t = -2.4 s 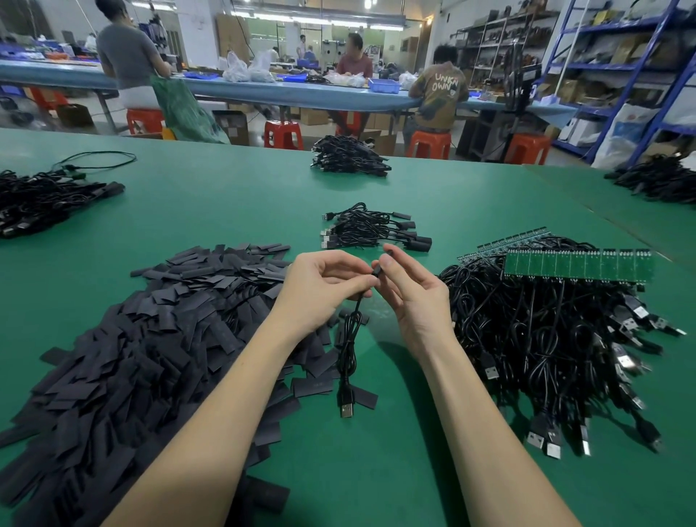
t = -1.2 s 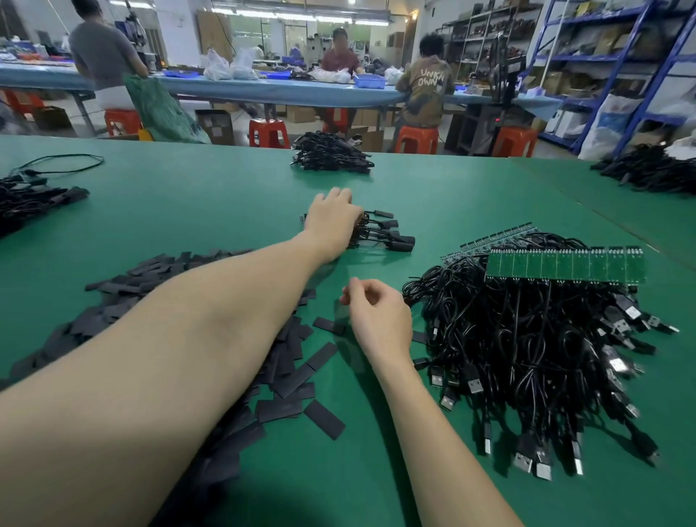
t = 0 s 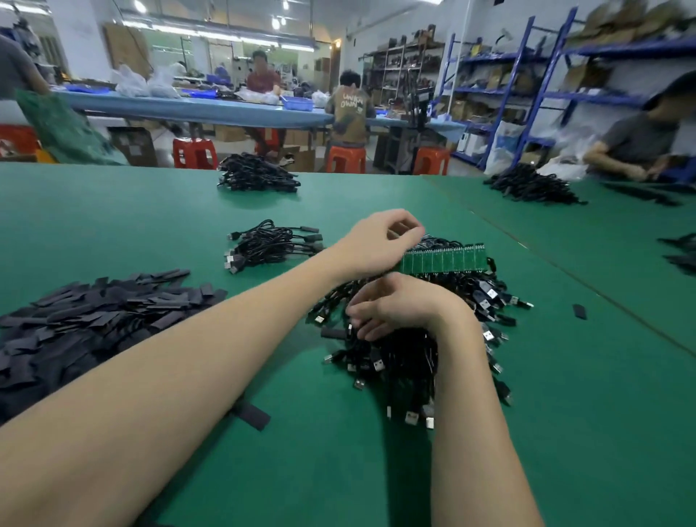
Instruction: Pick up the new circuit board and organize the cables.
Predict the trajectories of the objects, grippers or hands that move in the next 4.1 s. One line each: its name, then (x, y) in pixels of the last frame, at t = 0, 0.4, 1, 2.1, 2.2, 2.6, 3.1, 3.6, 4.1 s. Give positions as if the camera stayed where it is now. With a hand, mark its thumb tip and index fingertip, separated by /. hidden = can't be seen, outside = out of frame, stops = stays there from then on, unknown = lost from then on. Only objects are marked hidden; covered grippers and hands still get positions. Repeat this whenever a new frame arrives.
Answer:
green circuit board strip with attached cables: (440, 272) (464, 272) (405, 257) (305, 314) (299, 317) (301, 325) (280, 369) (240, 408) (239, 412)
left hand: (421, 230)/(420, 235) (471, 279)/(479, 240) (414, 246)/(411, 203) (268, 280)/(245, 235) (255, 279)/(240, 233) (240, 304)/(251, 251) (235, 214)/(247, 241) (276, 273)/(250, 313) (279, 265)/(251, 315)
right hand: (356, 313)/(354, 317) (356, 308)/(353, 313) (353, 299)/(355, 310) (316, 242)/(309, 260) (323, 237)/(316, 260) (326, 240)/(320, 268) (282, 283)/(278, 296) (276, 306)/(270, 320) (271, 313)/(270, 314)

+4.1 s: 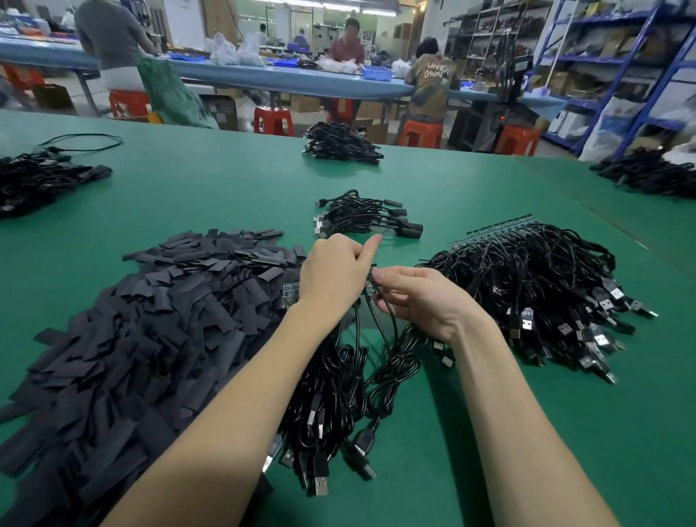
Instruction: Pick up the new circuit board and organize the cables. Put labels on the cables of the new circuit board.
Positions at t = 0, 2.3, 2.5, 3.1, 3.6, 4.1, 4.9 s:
black USB cable: (394, 367) (382, 337) (388, 325) (384, 322) (380, 321) (382, 321) (377, 328)
flat black sleeve label: hidden (302, 257) (348, 204) (398, 256) (391, 246) (418, 226) (415, 250)
left hand: (378, 233)/(348, 278) (382, 272)/(379, 261) (385, 264)/(378, 258) (383, 259)/(389, 253) (381, 259)/(380, 255) (390, 261)/(378, 264) (389, 287)/(368, 268)
right hand: (370, 279)/(368, 280) (301, 251)/(305, 247) (347, 200)/(340, 200) (385, 264)/(383, 250) (384, 257)/(383, 246) (412, 237)/(406, 224) (410, 262)/(404, 244)

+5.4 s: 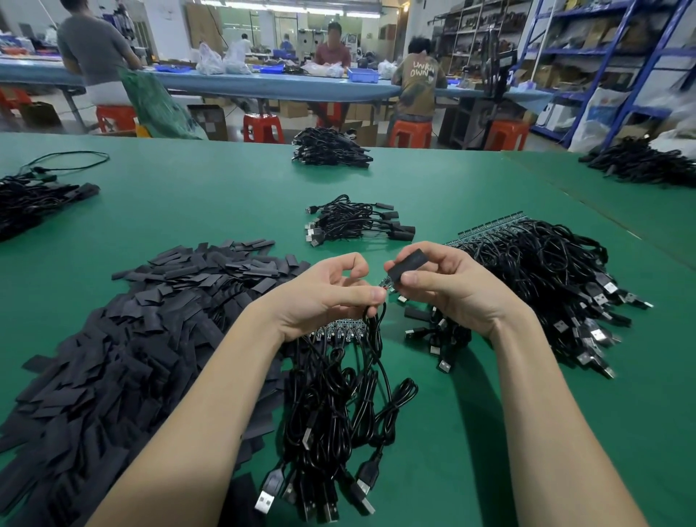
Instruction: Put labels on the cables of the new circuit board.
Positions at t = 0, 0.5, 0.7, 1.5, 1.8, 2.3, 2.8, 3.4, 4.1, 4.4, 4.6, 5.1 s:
black USB cable: (373, 337) (373, 341) (377, 328) (384, 300) (383, 304) (387, 299) (382, 300) (382, 298) (382, 299) (381, 297) (378, 293) (402, 255)
flat black sleeve label: (407, 266) (402, 278) (402, 258) (418, 236) (414, 243) (408, 248) (403, 249) (398, 244) (391, 246) (389, 237) (383, 228) (422, 192)
left hand: (385, 297)/(357, 278) (387, 303)/(362, 281) (390, 277)/(364, 269) (393, 264)/(395, 257) (393, 267)/(393, 262) (398, 270)/(395, 257) (395, 271)/(389, 260) (397, 262)/(388, 252) (391, 259)/(383, 254) (389, 258)/(380, 251) (383, 245)/(374, 241) (392, 271)/(385, 266)
right hand: (398, 280)/(397, 259) (396, 289)/(393, 272) (398, 268)/(394, 257) (417, 237)/(411, 229) (412, 245)/(405, 238) (405, 253)/(399, 246) (401, 253)/(390, 245) (400, 234)/(398, 214) (391, 237)/(392, 221) (403, 221)/(390, 212) (374, 276)/(364, 259) (399, 243)/(404, 235)

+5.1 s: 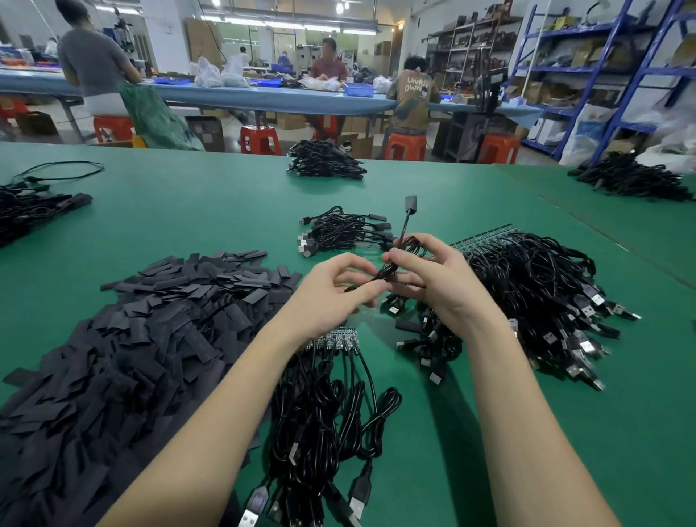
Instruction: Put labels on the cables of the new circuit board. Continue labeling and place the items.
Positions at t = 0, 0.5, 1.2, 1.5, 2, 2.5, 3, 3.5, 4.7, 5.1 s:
green circuit board strip with attached cables: (318, 404) (318, 404) (318, 404) (318, 404) (315, 400) (314, 393) (315, 386) (314, 389) (310, 404) (310, 404)
black USB cable: (391, 266) (362, 233) (357, 240) (350, 241) hidden hidden hidden hidden hidden hidden
flat black sleeve label: (411, 204) (396, 245) (392, 246) (392, 246) hidden hidden hidden hidden hidden hidden
black USB cable: (380, 414) (380, 414) (380, 414) (380, 414) (380, 414) (375, 417) (373, 412) (373, 415) (344, 361) (345, 356)
flat black sleeve label: hidden (332, 317) (332, 317) (332, 317) hidden hidden hidden hidden (328, 318) (361, 271)
left hand: (382, 283)/(375, 277) (354, 235)/(354, 227) (349, 246)/(343, 241) (347, 266)/(335, 280) (355, 276)/(340, 316) (359, 254)/(340, 300) (355, 286)/(354, 296) (352, 297)/(355, 297) (334, 270)/(327, 262) (343, 276)/(338, 269)
right hand: (389, 254)/(395, 246) (354, 262)/(347, 275) (337, 279)/(332, 297) (347, 295)/(343, 309) (350, 299)/(354, 323) (348, 310)/(353, 309) (354, 300)/(352, 301) (353, 299)/(357, 302) (330, 317)/(333, 310) (356, 282)/(363, 278)

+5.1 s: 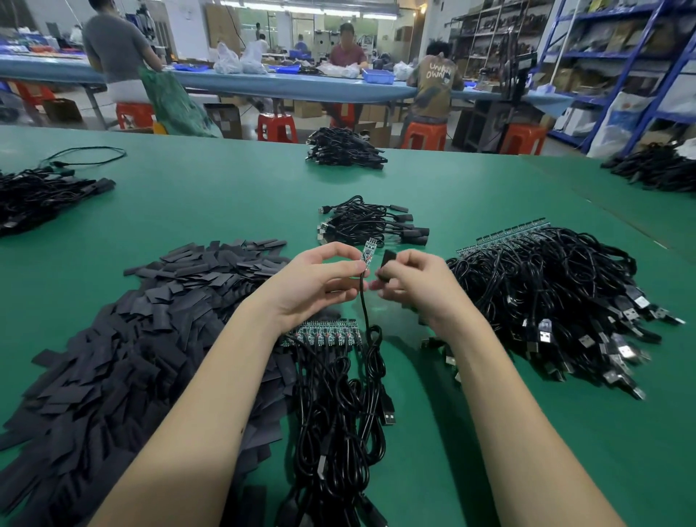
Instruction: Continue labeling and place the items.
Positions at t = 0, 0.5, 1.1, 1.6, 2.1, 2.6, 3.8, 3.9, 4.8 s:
black USB cable: (373, 353) (373, 350) (372, 351) (371, 350) (372, 349) (377, 348) (388, 348) stops
flat black sleeve label: (386, 264) (421, 232) (414, 245) (416, 255) (400, 261) (405, 249) (391, 259) stops
left hand: (367, 269)/(362, 261) (371, 270)/(377, 265) (375, 279)/(382, 272) (376, 286)/(383, 283) (370, 281)/(370, 270) (378, 276)/(379, 266) (383, 276)/(379, 265) stops
right hand: (380, 275)/(387, 271) (411, 237)/(409, 223) (401, 254)/(405, 240) (407, 268)/(407, 251) (392, 276)/(394, 258) (393, 254)/(392, 251) (391, 247)/(392, 233) stops

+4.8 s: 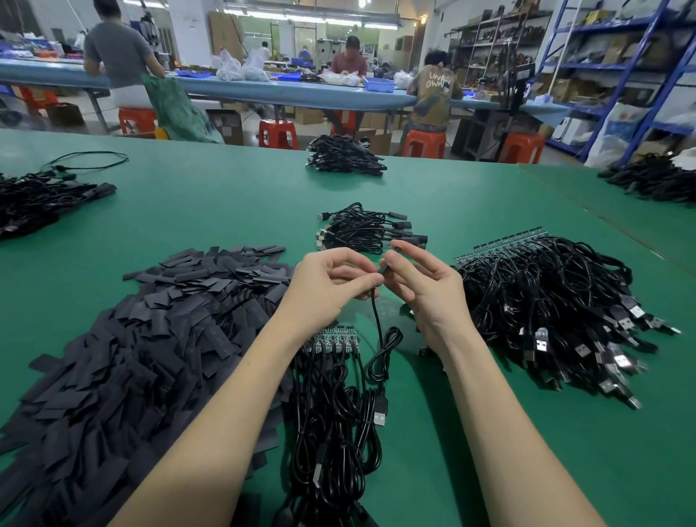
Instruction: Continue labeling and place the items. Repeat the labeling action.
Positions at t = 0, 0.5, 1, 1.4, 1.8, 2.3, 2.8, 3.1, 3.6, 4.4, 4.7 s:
black USB cable: (383, 353) (382, 350) (382, 350) (385, 331) (391, 274) (379, 242) (375, 241) hidden hidden hidden hidden
flat black sleeve label: (385, 264) (385, 262) (383, 262) (380, 234) (444, 216) (415, 247) stops
left hand: (382, 280)/(378, 273) (381, 279)/(376, 271) (380, 277)/(374, 273) (377, 253)/(369, 253) (390, 269)/(384, 260) (361, 257)/(373, 254) (368, 266)/(370, 251) (343, 290)/(357, 282) (355, 298)/(348, 301) (358, 322)/(358, 313) (356, 321)/(361, 312)
right hand: (386, 258)/(391, 246) (386, 254)/(391, 240) (386, 254)/(391, 245) (369, 303)/(362, 297) (396, 252)/(400, 247) (369, 274)/(372, 266) (370, 276)/(370, 273) (364, 288)/(353, 297) (355, 324)/(354, 329) (358, 327)/(370, 322) (362, 318)/(366, 317)

